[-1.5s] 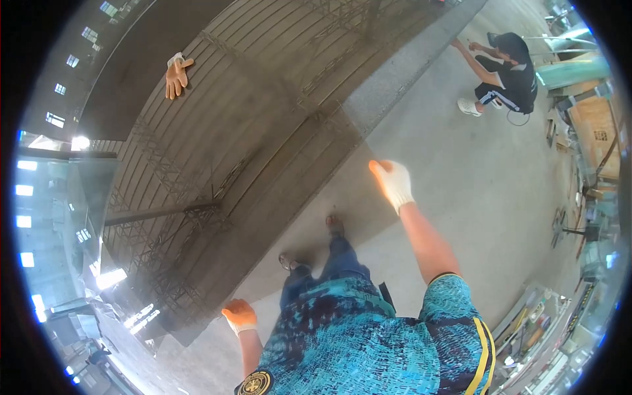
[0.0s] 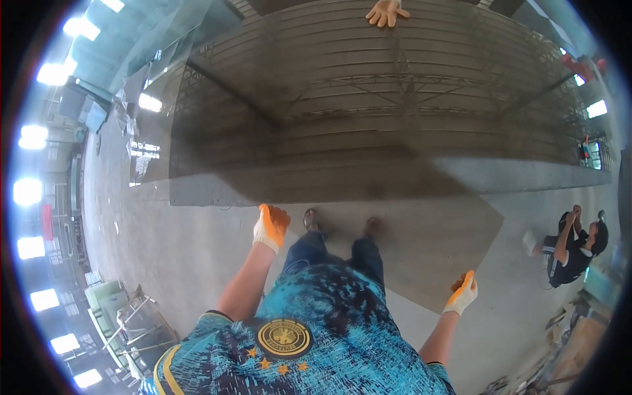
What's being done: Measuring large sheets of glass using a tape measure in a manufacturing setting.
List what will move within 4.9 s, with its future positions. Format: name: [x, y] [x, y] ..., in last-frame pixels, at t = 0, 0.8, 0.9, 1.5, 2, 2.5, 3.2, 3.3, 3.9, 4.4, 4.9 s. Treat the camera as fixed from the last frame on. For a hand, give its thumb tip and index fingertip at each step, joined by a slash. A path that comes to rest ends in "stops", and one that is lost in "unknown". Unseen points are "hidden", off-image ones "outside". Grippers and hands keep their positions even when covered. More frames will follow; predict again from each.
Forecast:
small tinted glass sheet: [355, 193] [339, 180] [339, 181] [335, 183] [383, 189] [383, 194] [359, 181] [357, 176] [348, 175] [329, 194] [321, 191]
left hand: [264, 203]/[271, 212] [285, 200]/[271, 185] [290, 200]/[278, 181] [293, 191]/[281, 171] [286, 185]/[279, 165] [283, 181]/[275, 162] [274, 167]/[268, 152] [276, 168]/[270, 152] [259, 161]/[252, 142] [255, 180]/[251, 156] [250, 161]/[249, 139]
right hand: [472, 271]/[466, 275] [461, 284]/[452, 289] [459, 283]/[451, 287] [454, 283]/[446, 288] [448, 281]/[440, 284] [444, 279]/[439, 281] [430, 278]/[426, 280] [428, 284]/[422, 287] [392, 295]/[380, 299] [366, 291]/[354, 297] [340, 290]/[331, 294]

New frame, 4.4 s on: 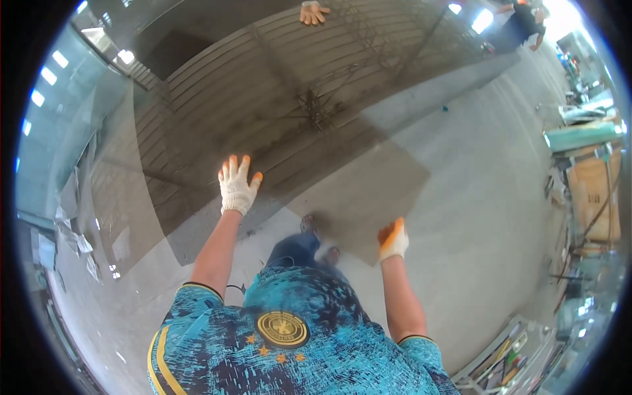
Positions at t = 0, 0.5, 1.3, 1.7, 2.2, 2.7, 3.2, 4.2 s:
small tinted glass sheet: [321, 166] [314, 164] [297, 159] [301, 156] [300, 153] [315, 160] stops
left hand: [257, 178]/[245, 157] [243, 166]/[234, 146] [230, 147]/[224, 130] [230, 146]/[224, 129] [240, 162]/[237, 141] [242, 166]/[239, 145] [242, 176]/[240, 153] [252, 156]/[257, 133]
right hand: [401, 217]/[396, 227] [383, 229]/[378, 237] [353, 222]/[348, 229] [346, 230]/[345, 230] [325, 253]/[325, 247] [306, 315]/[308, 316] [245, 349]/[251, 349] [221, 337]/[220, 333]

